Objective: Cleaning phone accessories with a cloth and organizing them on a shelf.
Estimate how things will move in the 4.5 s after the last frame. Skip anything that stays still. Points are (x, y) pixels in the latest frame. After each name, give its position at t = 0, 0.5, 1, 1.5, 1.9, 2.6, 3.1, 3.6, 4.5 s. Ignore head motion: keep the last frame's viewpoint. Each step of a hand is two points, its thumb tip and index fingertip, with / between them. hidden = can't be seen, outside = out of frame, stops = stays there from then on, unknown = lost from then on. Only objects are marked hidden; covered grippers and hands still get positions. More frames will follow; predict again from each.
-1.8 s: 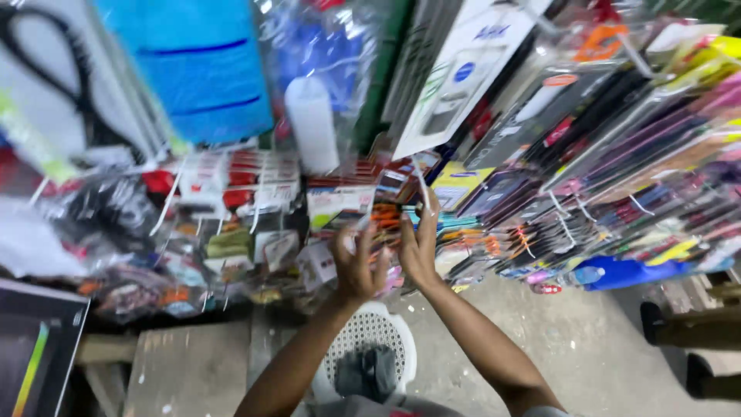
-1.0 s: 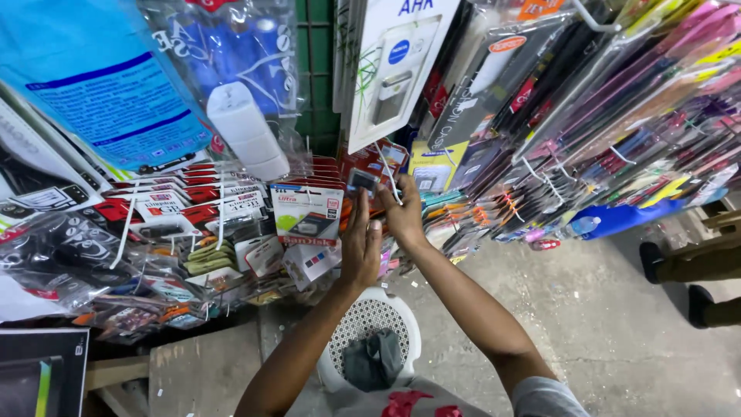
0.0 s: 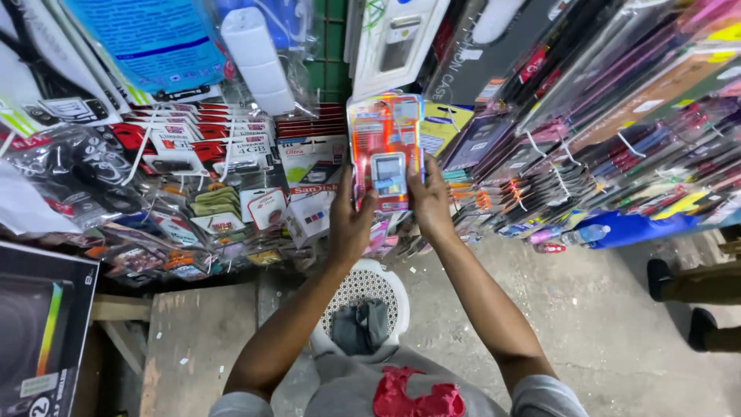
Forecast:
shiny red-orange blister pack: (386, 153) (385, 155) (370, 155) (362, 138) (359, 140) (358, 143) (362, 142) (365, 143) (395, 212)
left hand: (375, 196)/(354, 164) (362, 187)/(344, 156) (352, 170)/(344, 177) (351, 158)/(336, 132) (331, 162)/(330, 149) (332, 160)/(331, 152) (344, 160)/(334, 140) (355, 160)/(328, 128) (386, 223)/(373, 207)
right hand: (417, 168)/(413, 153) (413, 176)/(406, 158) (378, 185)/(403, 158) (373, 175)/(389, 163) (389, 165)/(386, 165) (383, 165)/(389, 167) (386, 146)/(393, 122) (382, 152)/(392, 131) (419, 215)/(420, 200)

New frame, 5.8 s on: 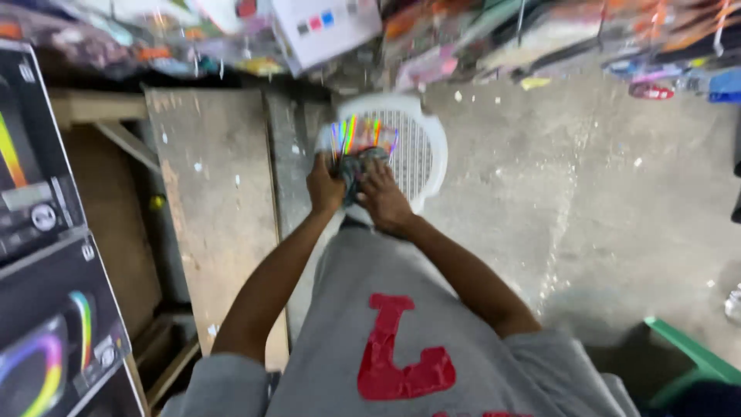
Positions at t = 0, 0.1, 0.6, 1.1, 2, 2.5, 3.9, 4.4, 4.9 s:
grey cleaning cloth: (358, 169) (352, 150) (386, 175) (408, 168) (393, 159) (379, 140) (389, 153) (365, 145) (372, 149)
shiny red-orange blister pack: (361, 139) (361, 170) (363, 169) (394, 207) (380, 174) (327, 206) hidden hidden hidden
shiny red-orange blister pack: hidden hidden (343, 144) (355, 168) (355, 168) (355, 168) hidden hidden (374, 183)
left hand: (342, 169)/(332, 155) (339, 173)/(330, 158) (341, 171)/(325, 155) (374, 187)/(376, 169) (351, 187)/(361, 171) (329, 171)/(276, 131) (354, 77)/(351, 48) (354, 171)/(334, 145) (357, 169)/(345, 160)
right hand: (357, 191)/(356, 167) (351, 170)/(347, 146) (394, 193)/(389, 180) (409, 176)/(427, 152) (434, 165)/(432, 131) (409, 152)/(409, 123) outside (401, 185)/(384, 157) (396, 174)/(391, 163)

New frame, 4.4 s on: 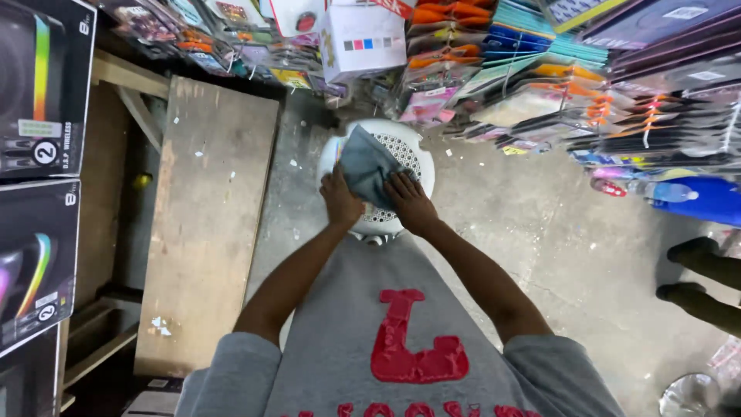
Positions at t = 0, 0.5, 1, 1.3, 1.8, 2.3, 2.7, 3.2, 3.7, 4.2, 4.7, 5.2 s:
grey cleaning cloth: (368, 168) (373, 174) (420, 166) (447, 156) (466, 191) (477, 163) (469, 132) (465, 185) (430, 147) (386, 155) (402, 186) (402, 186)
shiny red-orange blister pack: hidden (368, 207) (400, 203) (413, 212) (419, 213) (418, 193) (412, 188) (412, 136) (399, 110) (355, 146) outside outside
left hand: (353, 192)/(338, 165) (356, 191)/(346, 181) (371, 170)/(394, 177) (409, 152)/(435, 162) (459, 142)/(468, 138) (426, 131)/(457, 146) (415, 132)/(444, 132) (400, 123)/(386, 89) (383, 128)/(380, 100) (336, 141)/(343, 121) outside outside
right hand: (395, 210)/(383, 182) (391, 200)/(388, 190) (412, 177)/(418, 154) (422, 174)/(429, 154) (457, 212)/(471, 161) (444, 177)/(475, 138) (430, 152)/(457, 105) (439, 184)/(440, 184) (408, 182)/(420, 135) (391, 147)/(401, 115) (507, 54)/outside outside

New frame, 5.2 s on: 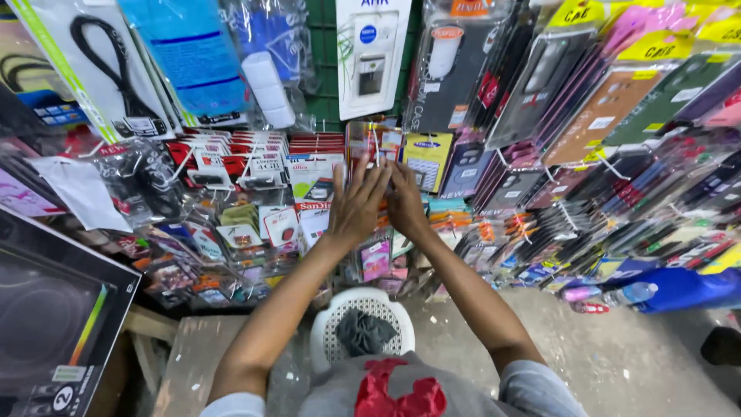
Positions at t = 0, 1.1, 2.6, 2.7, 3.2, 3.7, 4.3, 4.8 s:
grey cleaning cloth: (365, 331) (365, 331) (383, 359) (385, 353) (332, 318) (377, 317) (361, 307) (374, 346)
yellow Samsung battery pack: (425, 160) (436, 170) (343, 332) (337, 331) (336, 343) (342, 340) (348, 331) (346, 298)
blue Nokia battery pack: hidden (444, 135) (325, 316) (319, 315) (334, 322) (349, 329) stops
left hand: (373, 194)/(390, 169) (420, 192)/(409, 167) (354, 358)/(326, 341) (351, 360)/(318, 340) (358, 381)/(332, 349) (357, 382)/(337, 349) (327, 345)/(350, 343) (346, 348)/(334, 309)
right hand: (390, 191)/(386, 160) (425, 193)/(448, 171) (396, 373)/(391, 370) (400, 370)/(394, 367) (341, 340)/(337, 325) (390, 335)/(387, 334) (358, 340)/(368, 305) (378, 332)/(386, 325)

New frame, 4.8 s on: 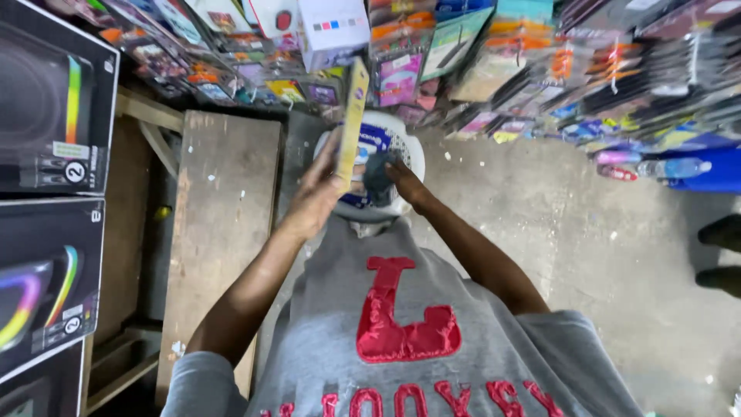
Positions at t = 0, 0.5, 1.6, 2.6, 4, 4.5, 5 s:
grey cleaning cloth: (380, 176) (382, 178) (382, 178) (382, 142) (367, 194) (374, 188) (374, 188)
yellow Samsung battery pack: (352, 125) outside hidden hidden outside stops
blue Nokia battery pack: (367, 160) (367, 160) (358, 166) (385, 187) (311, 120) outside outside
left hand: (346, 182)/(335, 132) (478, 77)/outside (343, 152)/(349, 141) (378, 202)/(380, 175) (305, 115)/(275, 109) outside (429, 28)/outside
right hand: (386, 161)/(396, 154) (489, 63)/(525, 2) (398, 156)/(392, 127) (388, 146)/(389, 126) (371, 164)/(372, 146) outside outside

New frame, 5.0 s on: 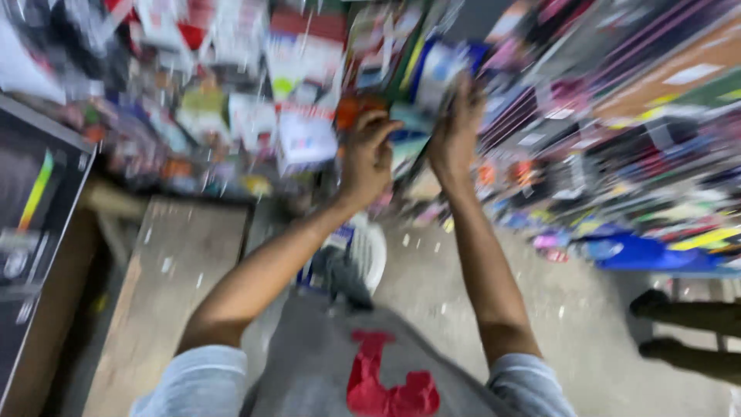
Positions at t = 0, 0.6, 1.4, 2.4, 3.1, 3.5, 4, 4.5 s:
grey cleaning cloth: (342, 276) (328, 270) (347, 219) (320, 221) (324, 263) (350, 284) stops
blue Nokia battery pack: (333, 243) (336, 249) (351, 252) (322, 252) (291, 280) (369, 198) (435, 179) (443, 154)
left hand: (382, 148)/(398, 123) (322, 282)/(312, 259) (332, 229)/(351, 239) (297, 228)/(327, 229) (298, 257)/(296, 233) (377, 227)/(370, 172) (429, 204)/(431, 142) (437, 185)/(439, 126)
right hand: (444, 118)/(457, 78) (351, 286)/(332, 262) (344, 236)/(349, 211) (338, 236)/(310, 221) (341, 252)/(342, 231) (398, 193)/(401, 175) (455, 176)/(469, 161) (455, 162)/(470, 163)

